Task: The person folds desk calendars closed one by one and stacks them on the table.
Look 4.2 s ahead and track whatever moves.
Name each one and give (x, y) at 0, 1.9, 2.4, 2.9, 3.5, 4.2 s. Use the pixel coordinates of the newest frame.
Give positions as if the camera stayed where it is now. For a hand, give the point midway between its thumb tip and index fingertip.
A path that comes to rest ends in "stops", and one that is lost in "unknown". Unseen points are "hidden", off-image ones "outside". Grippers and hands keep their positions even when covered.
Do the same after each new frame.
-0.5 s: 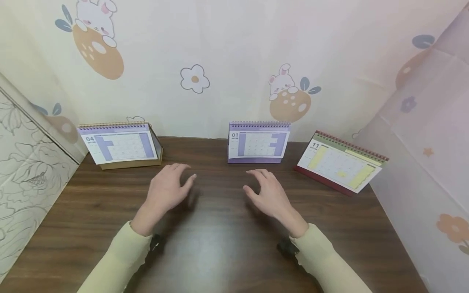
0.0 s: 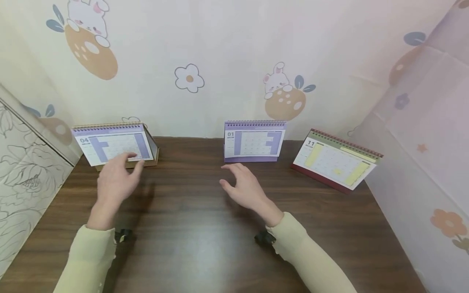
left hand: (144, 157) (85, 127) (82, 127) (78, 128) (86, 128) (89, 122)
right hand: (228, 174) (164, 136) (152, 130) (140, 131) (144, 136) (149, 136)

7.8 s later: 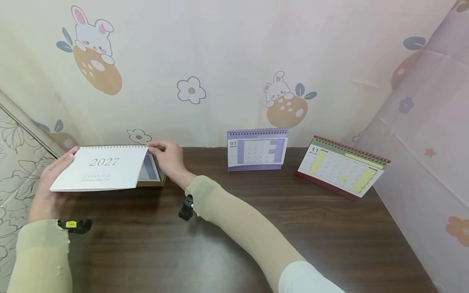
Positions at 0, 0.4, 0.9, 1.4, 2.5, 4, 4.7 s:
desk calendar with tan base and white 2027 cover: (114, 166) (114, 169) (118, 168) (119, 166) (123, 170) (174, 180) (214, 190)
right hand: (153, 147) (152, 148) (150, 150) (153, 158) (158, 160) (215, 167) (256, 176)

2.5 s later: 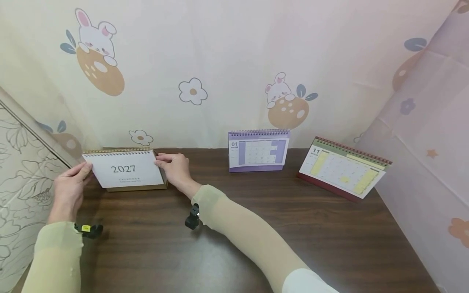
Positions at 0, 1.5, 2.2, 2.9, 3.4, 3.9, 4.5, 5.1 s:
desk calendar with tan base and white 2027 cover: (125, 170) (176, 181) (215, 190) (227, 194) (227, 194) (228, 193) (228, 191) (228, 185)
left hand: (94, 162) (145, 174) (186, 185) (199, 190) (199, 202) (199, 210) (199, 206) (199, 199)
right hand: (159, 160) (217, 168) (257, 177) (269, 186) (269, 194) (267, 203) (269, 201) (269, 196)

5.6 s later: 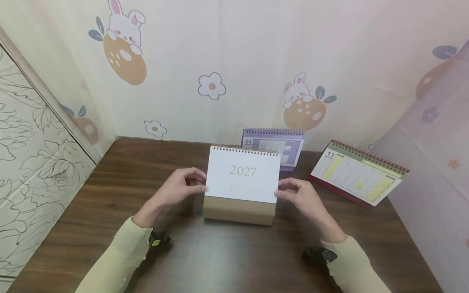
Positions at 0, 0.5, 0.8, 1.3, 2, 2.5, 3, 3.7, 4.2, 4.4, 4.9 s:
desk calendar with tan base and white 2027 cover: (242, 183) (240, 198) (239, 204) (238, 209) (238, 211) stops
left hand: (214, 185) (214, 188) (215, 194) (214, 199) (214, 209) (215, 207) (215, 200) (226, 227) (228, 232) (228, 233) (223, 216)
right hand: (283, 191) (281, 191) (279, 197) (276, 200) (275, 204) (275, 206) (278, 200) (262, 224) (262, 233) (261, 234) (266, 222)

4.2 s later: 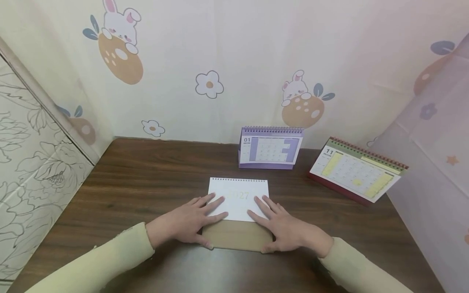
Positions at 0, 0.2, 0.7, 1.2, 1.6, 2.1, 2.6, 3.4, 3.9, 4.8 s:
desk calendar with tan base and white 2027 cover: (237, 212) (238, 213) (237, 213) (237, 213) (237, 212) (231, 212) (213, 208) (174, 208) (159, 207) (155, 207)
left hand: (227, 232) (227, 232) (223, 216) (211, 209) (214, 209) (206, 210) (187, 208) (150, 205) (136, 204) (133, 203)
right hand: (262, 232) (261, 232) (266, 221) (278, 216) (276, 218) (270, 219) (252, 215) (214, 215) (197, 214) (192, 218)

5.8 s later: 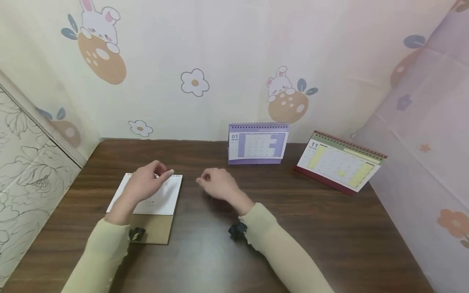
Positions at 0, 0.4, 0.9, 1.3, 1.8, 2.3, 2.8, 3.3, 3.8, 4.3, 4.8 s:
left hand: (173, 173) (213, 158) (233, 139) (239, 135) (241, 136) (235, 135) (233, 138) (235, 133) (236, 128) stops
right hand: (204, 181) (244, 162) (303, 141) (296, 133) (293, 135) (298, 136) (299, 138) (300, 134) (298, 130) stops

